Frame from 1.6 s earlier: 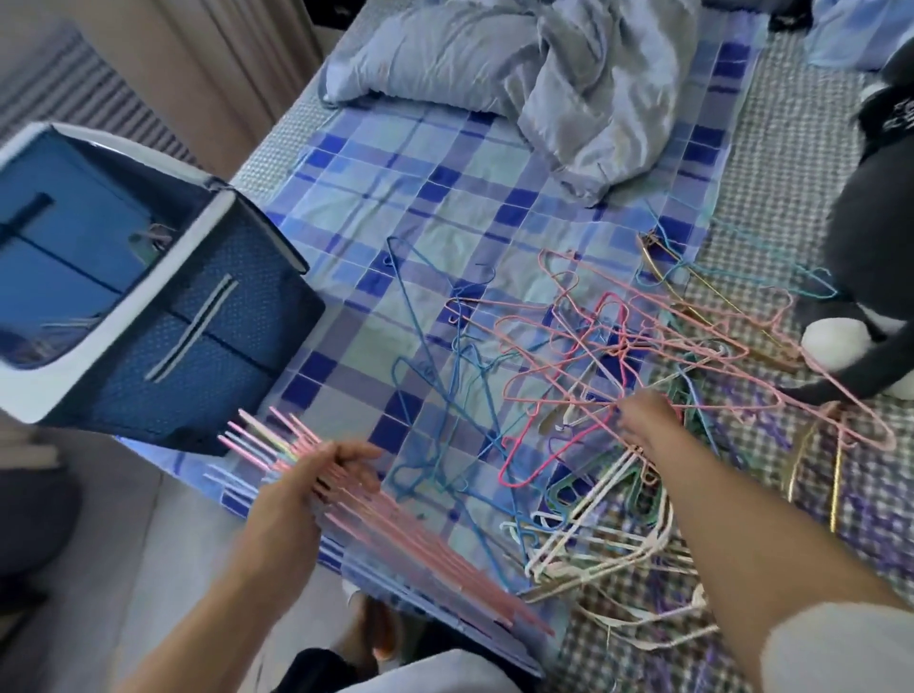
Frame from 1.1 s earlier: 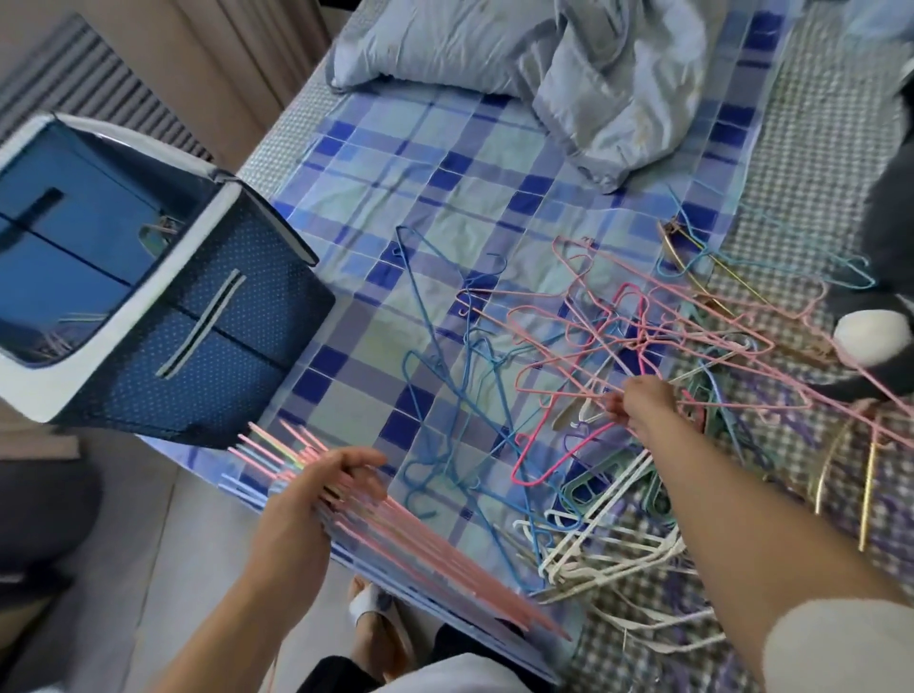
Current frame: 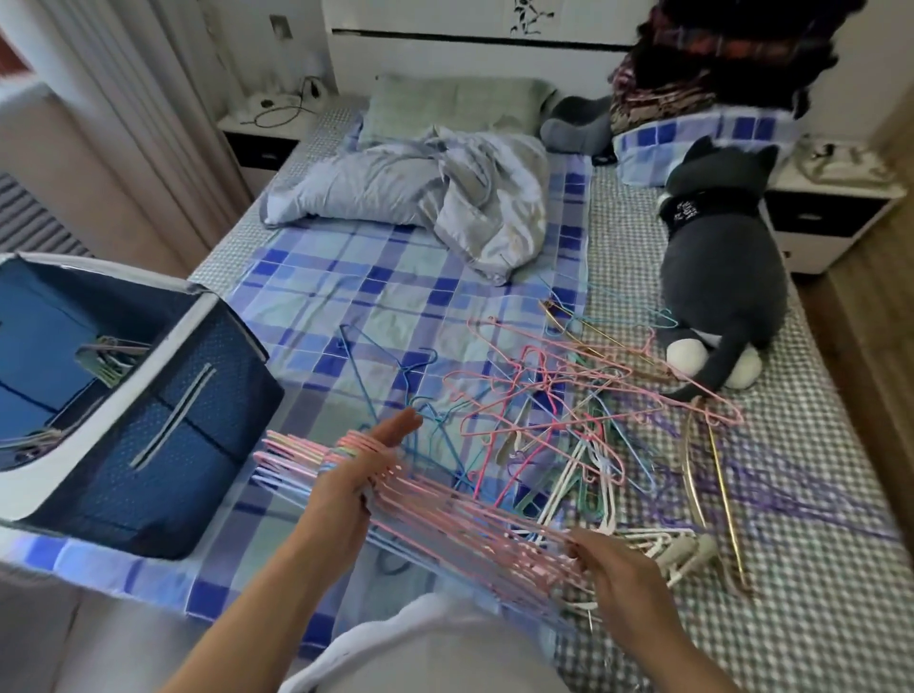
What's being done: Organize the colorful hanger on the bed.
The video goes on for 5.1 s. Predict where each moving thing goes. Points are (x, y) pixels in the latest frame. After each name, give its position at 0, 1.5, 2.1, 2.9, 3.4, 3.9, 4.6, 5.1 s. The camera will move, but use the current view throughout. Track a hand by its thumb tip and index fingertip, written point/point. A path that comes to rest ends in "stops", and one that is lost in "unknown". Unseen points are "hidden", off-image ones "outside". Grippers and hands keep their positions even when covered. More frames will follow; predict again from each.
bundle of pink and blue hangers: (414, 522) (402, 564) (435, 561) (435, 514) (438, 523) (435, 537) (444, 517) (447, 528)
light pink hanger: hidden (531, 426) (547, 516) (566, 396) (557, 402) (436, 442) hidden hidden
left hand: (397, 462)/(416, 417) (337, 503)/(360, 514) (392, 480)/(408, 500) (414, 403)/(431, 373) (447, 442)/(461, 449) (433, 455)/(453, 459) (411, 473)/(438, 473) (390, 488)/(426, 477)
right hand: (592, 563)/(561, 530) (607, 474)/(601, 481) (684, 533)/(661, 533) (645, 260)/(624, 265) (606, 208)/(583, 215) (466, 506)/(442, 494) (619, 454)/(624, 454) (616, 428)/(612, 444)

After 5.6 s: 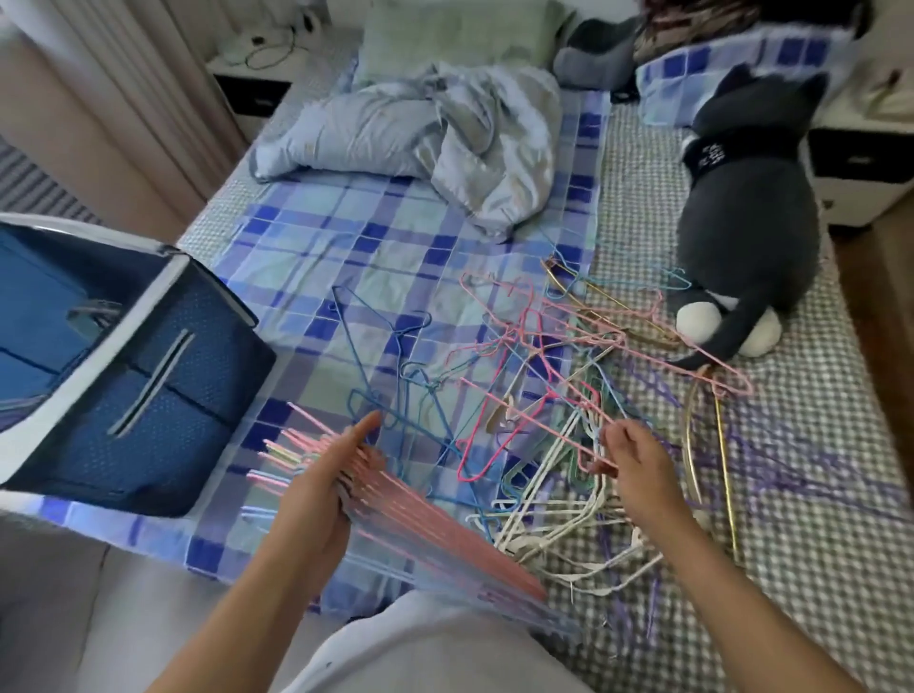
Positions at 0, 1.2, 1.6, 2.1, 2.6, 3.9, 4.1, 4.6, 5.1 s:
bundle of pink and blue hangers: (407, 526) (410, 508) (411, 515) (396, 506) (414, 525) (400, 516) (421, 517) (426, 519) (402, 505)
light pink hanger: (543, 403) (421, 473) hidden hidden hidden hidden hidden hidden hidden
pale blue hanger: (600, 389) (600, 389) (600, 389) (589, 388) (621, 432) (606, 404) (614, 392) (629, 378) (620, 384)
left hand: (363, 435)/(385, 424) (353, 419)/(380, 423) (361, 436)/(382, 441) (344, 442)/(368, 446) (368, 439)/(382, 445) (343, 434)/(357, 438) (357, 432)/(372, 437) (374, 432)/(389, 440) (358, 420)/(375, 432)
right hand: (608, 427)/(594, 440) (534, 529)/(519, 501) (650, 474)/(647, 473) (627, 438)/(619, 433) (648, 519)/(636, 500) (717, 488)/(699, 481) (739, 488)/(719, 477) (742, 436)/(718, 425) (750, 462)/(731, 460)

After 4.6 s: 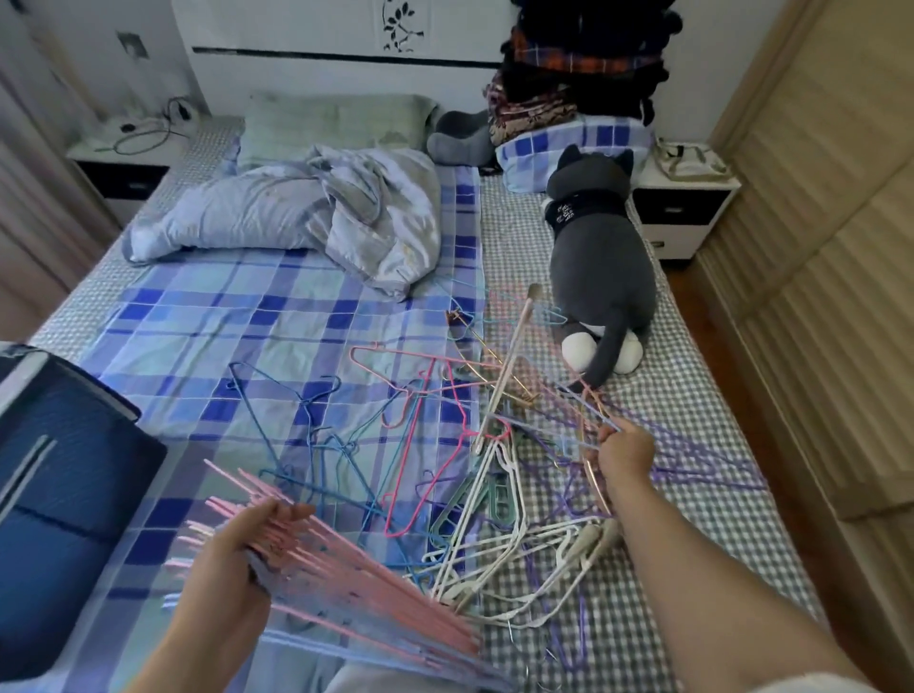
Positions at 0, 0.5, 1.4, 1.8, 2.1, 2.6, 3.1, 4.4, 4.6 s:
bundle of pink and blue hangers: (343, 583) (315, 574) (310, 579) (303, 556) (300, 546) (259, 568) (197, 566) (100, 537) (127, 575)
pale blue hanger: (521, 407) (514, 413) (483, 366) (455, 325) (421, 333) (425, 382) (349, 447) hidden hidden
left hand: (278, 504)/(295, 508) (260, 494)/(278, 502) (241, 513)/(260, 521) (230, 507)/(248, 513) (227, 489)/(244, 494) (209, 485)/(223, 495) (166, 494)/(216, 490) (100, 461)/(145, 464) (68, 466)/(105, 478)
right hand: (618, 441)/(598, 435) (628, 461)/(612, 463) (584, 396)/(575, 393) (543, 346)/(540, 336) (522, 367)/(513, 360) (462, 326)/(453, 320) (350, 263)/(334, 269) (143, 658)/(207, 492) (177, 580)/(196, 524)

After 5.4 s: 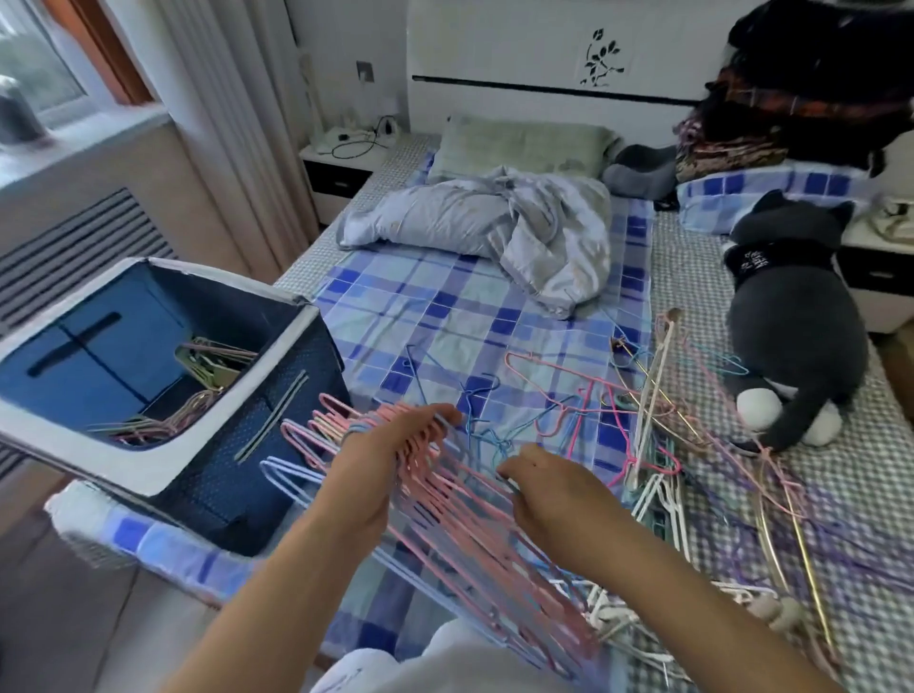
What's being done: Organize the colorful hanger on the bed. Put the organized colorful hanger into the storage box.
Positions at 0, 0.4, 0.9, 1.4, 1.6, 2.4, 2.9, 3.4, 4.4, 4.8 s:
bundle of pink and blue hangers: (443, 522) (435, 497) (481, 513) (442, 512) (464, 505) (387, 506) (236, 460) (151, 455) (57, 377) (114, 403)
pale blue hanger: (478, 464) (504, 434) (508, 468) hidden hidden hidden hidden hidden hidden hidden
left hand: (428, 411)/(454, 416) (433, 409)/(458, 413) (450, 417)/(476, 410) (461, 440)/(484, 436) (482, 452)/(506, 428) (399, 425)/(425, 437) (203, 418)/(266, 439) (152, 416)/(191, 393) (23, 386)/(2, 386) (95, 405)/(103, 416)
right hand: (513, 493)/(505, 487) (589, 488)/(595, 510) (541, 497)/(532, 502) (494, 547)/(470, 527) (491, 574)/(464, 554) (410, 433)/(393, 446) (217, 464)/(211, 449) (33, 505)/outside (247, 447)/(228, 444) (288, 505)/(271, 505)

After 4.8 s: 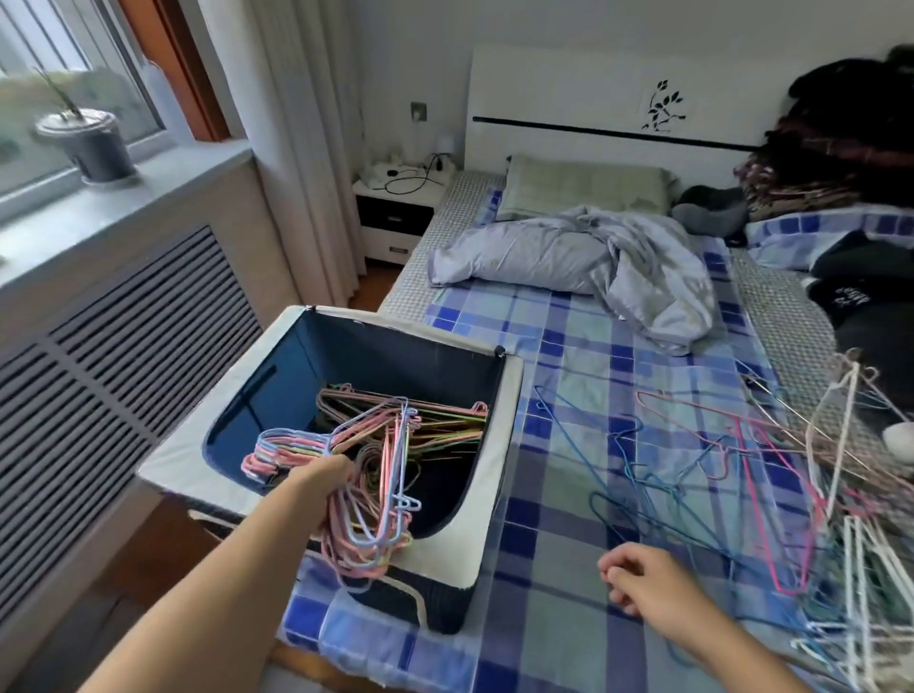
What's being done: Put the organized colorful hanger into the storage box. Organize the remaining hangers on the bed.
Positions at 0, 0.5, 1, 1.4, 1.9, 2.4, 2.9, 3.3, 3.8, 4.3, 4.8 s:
bundle of pink and blue hangers: (350, 472) (361, 468) (364, 476) (352, 463) (396, 449) stops
hot pink hanger: (778, 500) (778, 500) (778, 500) (778, 500) (778, 500) (778, 500) (779, 501) (911, 571) (869, 533) (696, 454) (725, 539)
left hand: (348, 476)/(346, 488) (364, 476)/(319, 461) (405, 465)/(379, 449) (430, 453)/(427, 431) (657, 604)/(669, 606) (765, 571)/(776, 574) (759, 567)/(773, 572) (816, 547)/(829, 550) outside (729, 519)/(750, 501) (723, 564)/(727, 542)
right hand: (617, 584)/(604, 585) (599, 562)/(586, 568) (589, 580)/(576, 585) (621, 589)/(608, 590) outside (890, 598)/(884, 600) (812, 517)/(806, 517) outside outside/(906, 560) (878, 588)/(865, 585) (899, 477)/(875, 475)

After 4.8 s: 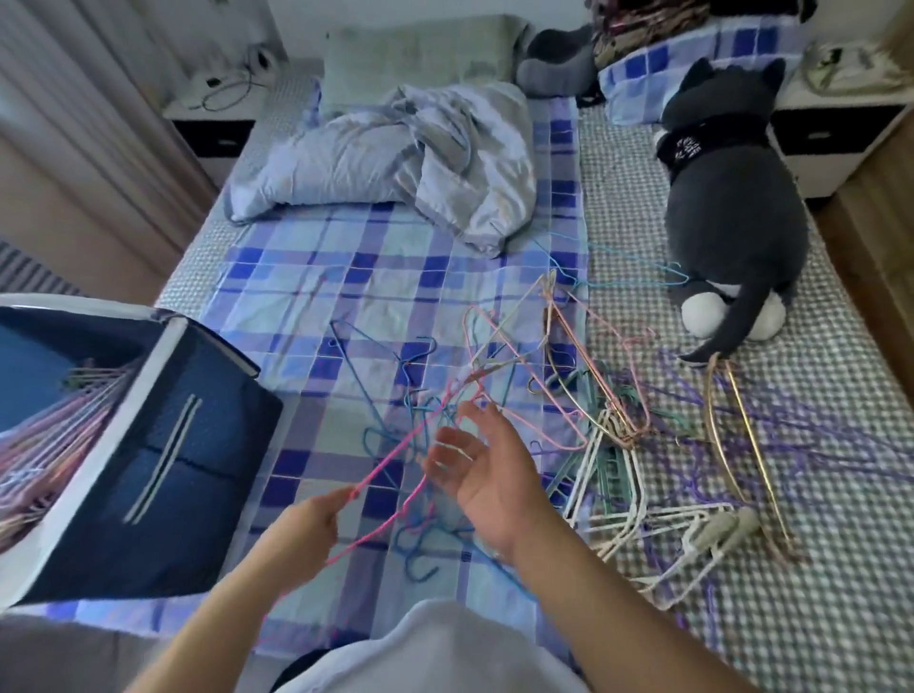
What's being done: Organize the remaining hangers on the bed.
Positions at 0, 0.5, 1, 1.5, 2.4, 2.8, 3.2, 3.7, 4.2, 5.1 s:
hot pink hanger: (393, 479) (390, 483) (333, 523) (311, 600) (404, 440) (360, 496) (340, 531) (325, 538) (302, 521) (330, 508)
light pink hanger: (521, 386) (521, 386) (521, 386) (500, 376) (425, 429) (375, 492) (356, 519) (333, 532) (299, 533) (325, 523)
light pink hanger: (607, 357) (607, 357) (607, 357) (607, 357) (607, 357) (607, 357) (594, 332) (591, 346) (571, 487) (633, 456)
left hand: (319, 524)/(356, 492) (329, 503)/(350, 478) (313, 548)/(334, 561) (298, 561)/(323, 578) (391, 377)/(406, 374) (374, 428)/(379, 426) (336, 467)/(354, 457) (323, 491)/(343, 483) (304, 476)/(316, 473) (326, 458)/(333, 456)
right hand: (464, 410)/(448, 410) (487, 448)/(462, 459) (491, 459)/(500, 442) (529, 439)/(544, 389) (432, 507)/(428, 496) (535, 435)/(535, 431) (584, 405)/(586, 408) (600, 395)/(604, 385) (599, 595)/(609, 579) (754, 561)/(738, 534)

